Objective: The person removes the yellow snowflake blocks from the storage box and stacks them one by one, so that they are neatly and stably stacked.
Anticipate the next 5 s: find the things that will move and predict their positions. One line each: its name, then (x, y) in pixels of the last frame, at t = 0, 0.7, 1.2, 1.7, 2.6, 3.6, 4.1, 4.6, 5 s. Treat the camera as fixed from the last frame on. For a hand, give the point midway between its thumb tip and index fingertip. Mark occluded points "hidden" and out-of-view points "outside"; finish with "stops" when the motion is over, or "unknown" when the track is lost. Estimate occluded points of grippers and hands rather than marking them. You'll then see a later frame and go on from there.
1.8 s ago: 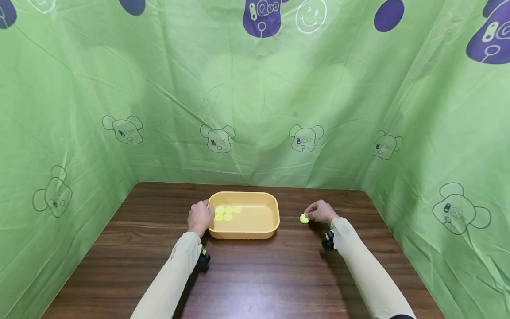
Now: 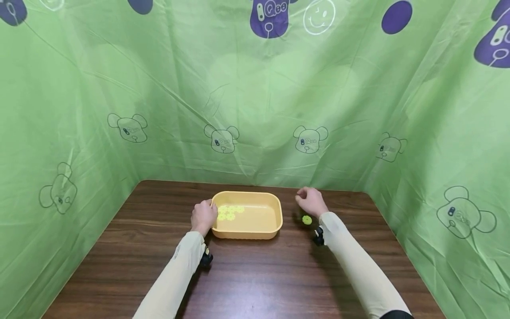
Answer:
yellow snowflake block: (240, 209) (240, 209) (245, 211) (254, 214) (254, 217) (298, 194) (308, 213) (307, 217) (307, 218)
right hand: (296, 197) (244, 206) (246, 221) (257, 219) (255, 219) (298, 193) (308, 212) (307, 217) (307, 217)

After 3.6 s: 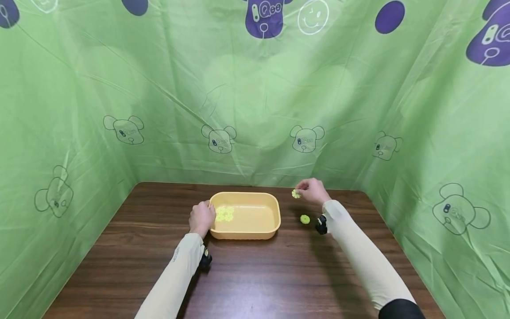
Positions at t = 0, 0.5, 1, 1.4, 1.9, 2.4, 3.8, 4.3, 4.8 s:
yellow snowflake block: (296, 193) (305, 212) (305, 217) stops
yellow snowflake block: (229, 217) (229, 217) (229, 217) (229, 217) (229, 217) (229, 217) (247, 215) (250, 218) (250, 216)
right hand: (295, 192) (305, 211) (304, 216) (304, 216) (305, 217) (303, 213) (246, 223) (249, 221) (249, 217)

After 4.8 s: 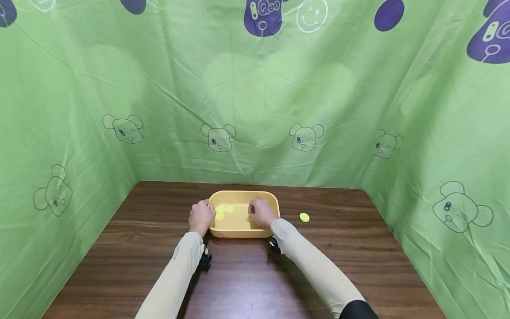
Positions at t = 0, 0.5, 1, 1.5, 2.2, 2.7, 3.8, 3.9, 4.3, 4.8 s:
yellow snowflake block: (250, 215) (277, 181) (299, 193) (303, 212) stops
yellow snowflake block: (229, 208) (229, 208) (229, 208) (229, 208) (229, 208) (229, 208) (230, 208) (232, 210) (245, 213) (247, 213)
right hand: (249, 216) (276, 181) (300, 192) (304, 212) (305, 215) (304, 206) (232, 215) (235, 218) (249, 217) (249, 217)

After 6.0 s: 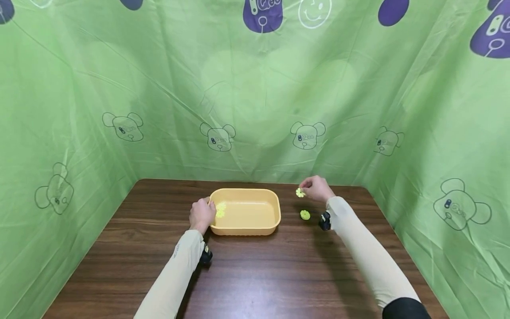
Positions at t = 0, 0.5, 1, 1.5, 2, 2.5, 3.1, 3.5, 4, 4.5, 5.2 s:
yellow snowflake block: (300, 192) (306, 212) stops
yellow snowflake block: (220, 214) (220, 214) (220, 214) (220, 214) (220, 214) (220, 214) (224, 215) (246, 214) (247, 215) (247, 219) (291, 192)
right hand: (300, 191) (307, 210) (305, 213) (301, 216) (283, 195) (237, 200) (226, 219) (245, 216) (245, 218) (247, 219) (290, 191)

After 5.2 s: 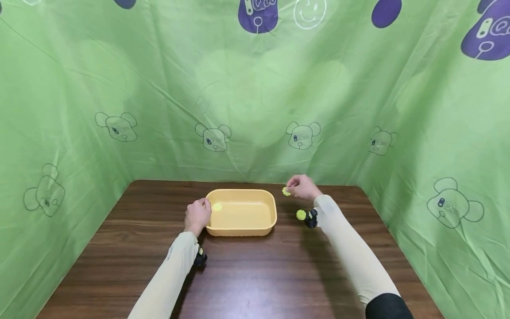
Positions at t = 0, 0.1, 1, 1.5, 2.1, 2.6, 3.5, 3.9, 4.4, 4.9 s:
yellow snowflake block: (287, 191) (291, 192) (301, 213) stops
yellow snowflake block: (218, 207) (218, 207) (218, 207) (218, 207) (218, 207) (218, 207) (229, 213) (242, 212) (246, 207) (298, 202)
right hand: (286, 190) (291, 192) (303, 212) (303, 214) (287, 196) (230, 209) (232, 221) (243, 218) (247, 208) (297, 199)

